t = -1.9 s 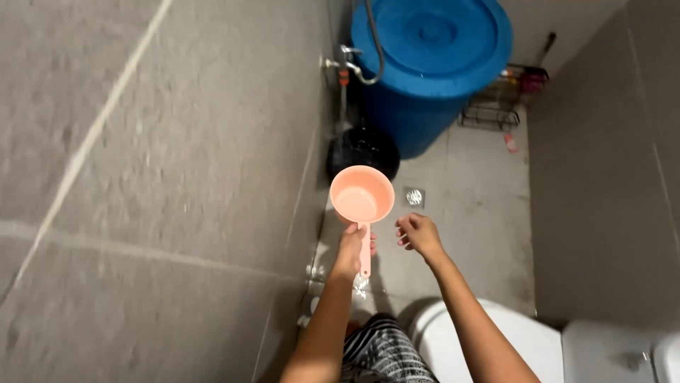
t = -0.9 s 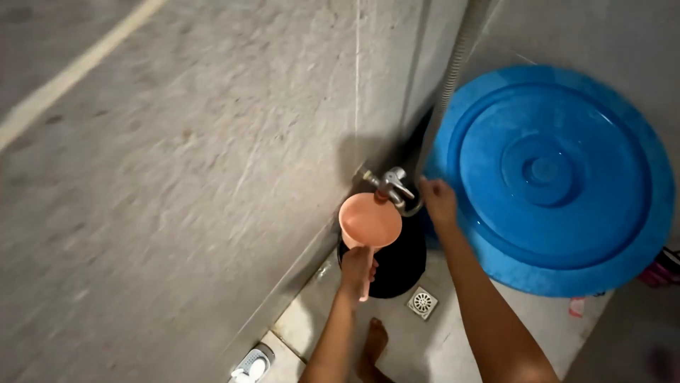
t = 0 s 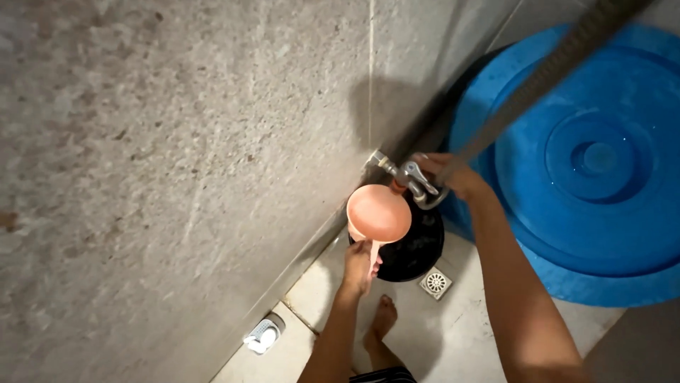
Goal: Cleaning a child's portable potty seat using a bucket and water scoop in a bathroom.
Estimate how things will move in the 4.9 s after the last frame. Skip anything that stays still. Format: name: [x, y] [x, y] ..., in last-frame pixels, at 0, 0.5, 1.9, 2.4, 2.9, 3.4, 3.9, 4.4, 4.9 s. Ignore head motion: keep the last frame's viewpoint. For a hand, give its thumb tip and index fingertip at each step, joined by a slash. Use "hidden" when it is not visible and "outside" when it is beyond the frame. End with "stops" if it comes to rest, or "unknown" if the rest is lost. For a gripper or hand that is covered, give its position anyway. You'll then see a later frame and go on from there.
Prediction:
peach plastic water scoop: [378, 215] [386, 214] [406, 264] [359, 333] outside outside outside outside outside
left hand: [369, 237]/[377, 250] [371, 236]/[381, 248] [339, 300]/[347, 298] [315, 352]/[325, 352] outside outside outside outside outside
right hand: [416, 159]/[407, 162] [428, 163]/[435, 174] [429, 281]/[432, 294] [399, 333]/[408, 346] outside outside outside outside outside

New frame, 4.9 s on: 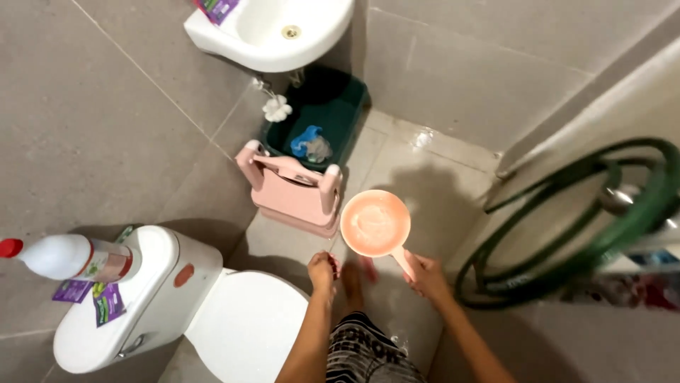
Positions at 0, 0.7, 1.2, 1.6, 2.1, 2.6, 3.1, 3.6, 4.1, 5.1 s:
peach plastic water scoop: [375, 223] [350, 129] [306, 107] [290, 134] [353, 160] [358, 184] [363, 178] [384, 207] [389, 190] [387, 198]
left hand: [323, 250]/[332, 256] [303, 170]/[310, 168] [273, 165]/[283, 162] [308, 190]/[313, 185] [382, 196]/[383, 190] [412, 203]/[410, 198] [419, 203]/[416, 198] [441, 204]/[436, 202] [460, 207]/[456, 203] [443, 212]/[438, 209]
right hand: [407, 252]/[407, 275] [382, 141]/[388, 161] [337, 90]/[347, 101] [314, 104]/[328, 110] [362, 126]/[374, 127] [363, 172]/[372, 168] [369, 154]/[376, 148] [385, 195]/[385, 186] [389, 166]/[390, 159] [385, 185]/[387, 177]

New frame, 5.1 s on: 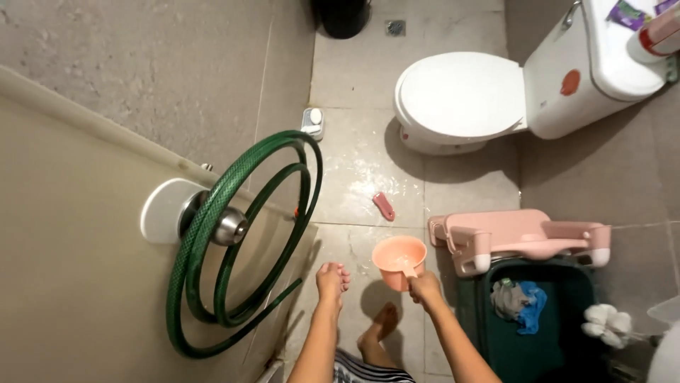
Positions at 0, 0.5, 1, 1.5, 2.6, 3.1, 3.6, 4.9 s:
peach plastic water scoop: [399, 261] [405, 226] [406, 158] [402, 65] outside outside outside hidden
left hand: [336, 264]/[342, 265] [346, 217]/[354, 220] [350, 143]/[356, 145] [358, 89]/[366, 92] outside outside outside unknown
right hand: [408, 275]/[410, 286] [412, 230]/[412, 227] [407, 160]/[414, 158] [417, 80]/[418, 95] outside outside outside outside

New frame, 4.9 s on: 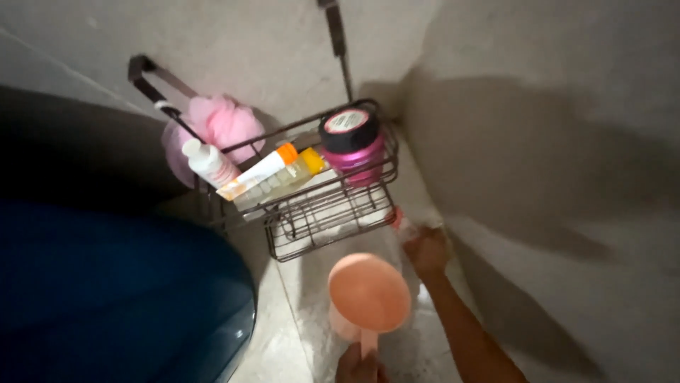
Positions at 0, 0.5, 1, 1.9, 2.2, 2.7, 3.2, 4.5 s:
peach plastic water scoop: hidden hidden [340, 320] outside outside outside outside outside
small pink and white sachet: [403, 223] [408, 232] [367, 221] [358, 226] stops
right hand: [410, 240]/[420, 234] [409, 253]/[421, 248] [389, 226]/[393, 226] outside/[396, 380] outside outside outside outside

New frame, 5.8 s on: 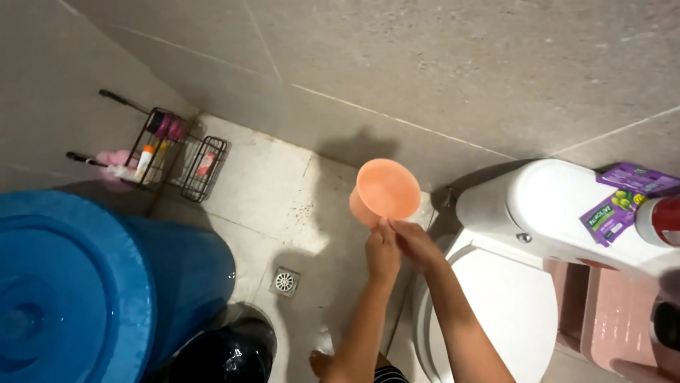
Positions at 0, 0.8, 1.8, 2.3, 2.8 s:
peach plastic water scoop: [386, 193] [344, 157] [341, 193] [305, 189] [298, 211]
left hand: [384, 219]/[396, 230] [287, 283]/[300, 285] [241, 313]/[255, 311] [236, 326]/[247, 320] [279, 260]/[283, 262]
right hand: [397, 221]/[385, 231] [346, 155]/[347, 152] [349, 205]/[351, 212] [306, 216]/[312, 229] [312, 248]/[324, 258]

